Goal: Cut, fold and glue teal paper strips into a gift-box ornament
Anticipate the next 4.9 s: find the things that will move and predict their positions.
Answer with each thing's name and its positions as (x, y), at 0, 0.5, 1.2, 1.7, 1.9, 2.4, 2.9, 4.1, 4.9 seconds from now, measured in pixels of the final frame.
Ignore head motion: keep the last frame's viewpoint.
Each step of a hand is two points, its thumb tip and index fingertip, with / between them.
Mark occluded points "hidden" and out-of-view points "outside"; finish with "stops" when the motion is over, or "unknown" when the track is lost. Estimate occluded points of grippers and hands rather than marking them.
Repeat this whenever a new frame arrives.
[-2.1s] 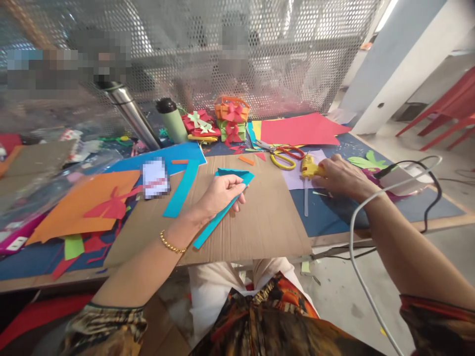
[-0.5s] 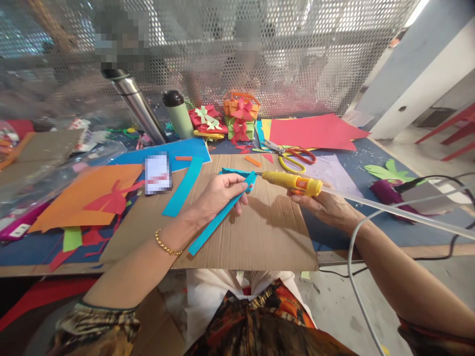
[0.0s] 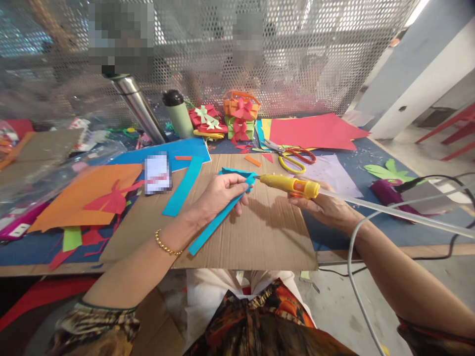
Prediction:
yellow hot glue gun: (292, 185) (294, 183) (293, 185) (314, 170) (322, 164) (318, 175) (335, 186) stops
narrow teal paper strip: (220, 218) (221, 218) (221, 218) (222, 215) (223, 215) (224, 203) (230, 204) (211, 200) (263, 183)
left hand: (253, 186)/(252, 190) (253, 187)/(251, 191) (252, 187)/(254, 190) (251, 186)/(249, 191) (247, 184)/(249, 190) (236, 174)/(241, 174) (237, 173)/(241, 171) (253, 187)/(255, 161) (280, 149)/(289, 133)

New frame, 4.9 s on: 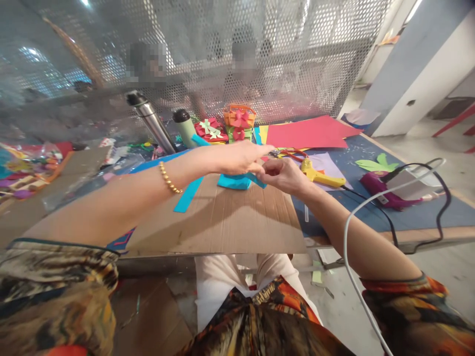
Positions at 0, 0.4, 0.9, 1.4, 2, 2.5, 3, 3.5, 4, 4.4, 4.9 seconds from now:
narrow teal paper strip: (256, 180) (234, 154) (243, 164) (255, 158) (272, 133) (293, 130) (289, 128) (289, 127) (288, 127) (284, 128) (281, 131)
folded teal paper box: (234, 181) (234, 181) (234, 181) (236, 182) (247, 180) (236, 197) (237, 200) stops
left hand: (266, 150)/(272, 137) (231, 159)/(228, 173) (247, 164)/(242, 174) (228, 175)/(217, 183) (238, 173)/(236, 170) (246, 190)/(248, 179) (246, 196)/(250, 182) stops
right hand: (257, 176)/(262, 182) (253, 175)/(257, 180) (251, 180)/(259, 188) (254, 175)/(263, 182) (261, 159)/(269, 165) (258, 160)/(269, 170) (255, 164)/(267, 173) (256, 167)/(265, 175) (256, 168)/(265, 176) stops

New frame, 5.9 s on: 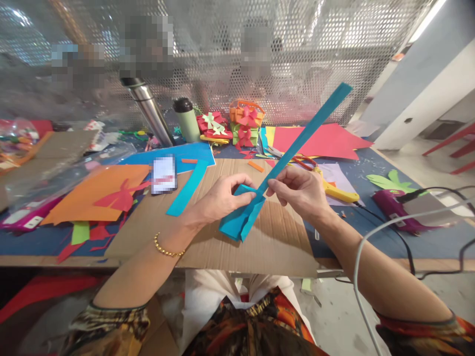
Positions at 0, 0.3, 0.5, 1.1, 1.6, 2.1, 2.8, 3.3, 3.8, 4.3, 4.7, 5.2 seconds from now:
narrow teal paper strip: (303, 137) (302, 136) (303, 135) (303, 136) (300, 137) (300, 138) (275, 124) (271, 129) (288, 134) (279, 131) (265, 133) (269, 146)
folded teal paper box: (242, 215) (243, 215) (243, 215) (243, 215) (243, 215) (243, 215) (239, 206) (245, 208) (244, 212) (240, 208) (239, 205) (248, 216)
left hand: (258, 196)/(255, 195) (259, 195)/(255, 195) (260, 197)/(255, 195) (262, 197)/(257, 196) (261, 197)/(256, 196) (261, 197)/(255, 196) (255, 187)/(249, 184) (255, 189)/(247, 183) (257, 194)/(252, 192) (252, 188)/(249, 187) (248, 184)/(245, 181) (257, 193)/(251, 191)
right hand: (266, 182)/(273, 190) (265, 181)/(273, 190) (264, 180)/(272, 190) (263, 181)/(273, 190) (262, 182)/(273, 190) (261, 181)/(273, 191) (264, 185)/(260, 191) (257, 183)/(270, 196) (256, 182)/(271, 192) (264, 174)/(271, 189) (255, 195)/(250, 199) (260, 181)/(261, 185)

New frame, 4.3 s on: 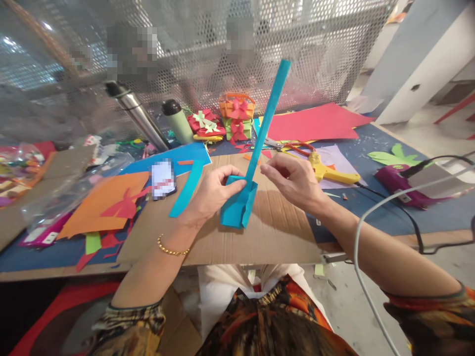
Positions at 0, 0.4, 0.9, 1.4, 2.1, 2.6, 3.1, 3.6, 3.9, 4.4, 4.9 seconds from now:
narrow teal paper strip: (267, 120) (253, 124) (260, 137) (273, 124) (300, 212) (280, 229) (272, 235) (272, 235) (264, 237) (239, 229) (246, 223)
folded teal paper box: (238, 203) (237, 200) (247, 210) (247, 211) (246, 208) (245, 208) (245, 206) (245, 206) (244, 206) (240, 203) (243, 200)
left hand: (247, 182)/(245, 181) (243, 178)/(241, 176) (253, 186)/(248, 184) (254, 188)/(250, 186) (248, 184)/(248, 183) (245, 183)/(248, 182) (244, 183)/(247, 181) (245, 182)/(247, 181) (254, 180)/(246, 182) (249, 177)/(242, 177) (250, 174)/(243, 177)
right hand: (257, 166)/(267, 180) (250, 188)/(247, 193) (255, 174)/(257, 177) (248, 179)/(263, 181) (253, 186)/(254, 190) (255, 188)/(251, 193) stops

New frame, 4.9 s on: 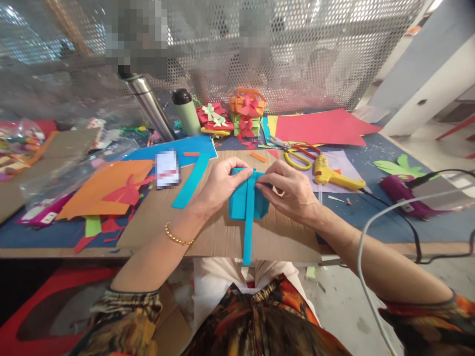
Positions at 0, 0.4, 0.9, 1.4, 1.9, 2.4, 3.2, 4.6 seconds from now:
narrow teal paper strip: (249, 219) (254, 218) (253, 229) (254, 218) (253, 216) (252, 215) (261, 214) (276, 199)
folded teal paper box: (249, 196) (253, 197) (253, 198) (252, 197) (252, 195) (251, 195) (239, 176) (243, 173)
left hand: (259, 170)/(250, 173) (256, 167)/(252, 176) (256, 168)/(253, 175) (254, 167)/(253, 173) (253, 167)/(252, 173) (256, 168)/(253, 172) (235, 150)/(224, 155) (251, 159)/(231, 163)
right hand: (259, 183)/(256, 186) (264, 177)/(261, 182) (263, 177)/(256, 178) (259, 181)/(254, 183) (257, 184)/(252, 187) (258, 184)/(251, 187) (243, 196)/(248, 160) (253, 187)/(251, 174)

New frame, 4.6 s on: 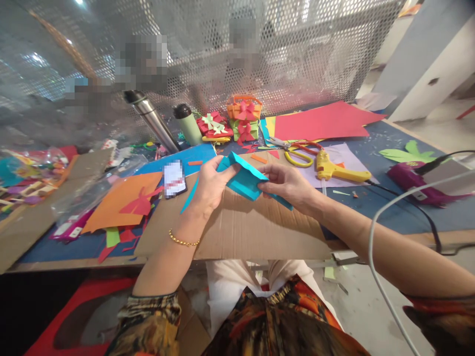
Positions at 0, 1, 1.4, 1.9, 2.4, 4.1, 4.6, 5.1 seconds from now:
narrow teal paper strip: (278, 199) (288, 200) (287, 197) (288, 198) (265, 143) (282, 162) (277, 156) (275, 146)
folded teal paper box: (243, 176) (249, 188) (250, 187) (252, 186) (236, 161) (258, 191) (256, 192) (255, 193)
left hand: (249, 162)/(232, 168) (253, 187)/(242, 178) (251, 185)/(246, 177) (253, 186)/(249, 177) (233, 157)/(221, 156) (263, 185)/(257, 191) (262, 184)/(258, 188) (265, 186)/(261, 186)
right hand: (254, 189)/(252, 176) (264, 197)/(255, 186) (258, 179)/(260, 179) (261, 176)/(267, 182) (284, 143)/(287, 132) (259, 182)/(268, 190) (258, 177)/(270, 183) (270, 166)/(267, 181)

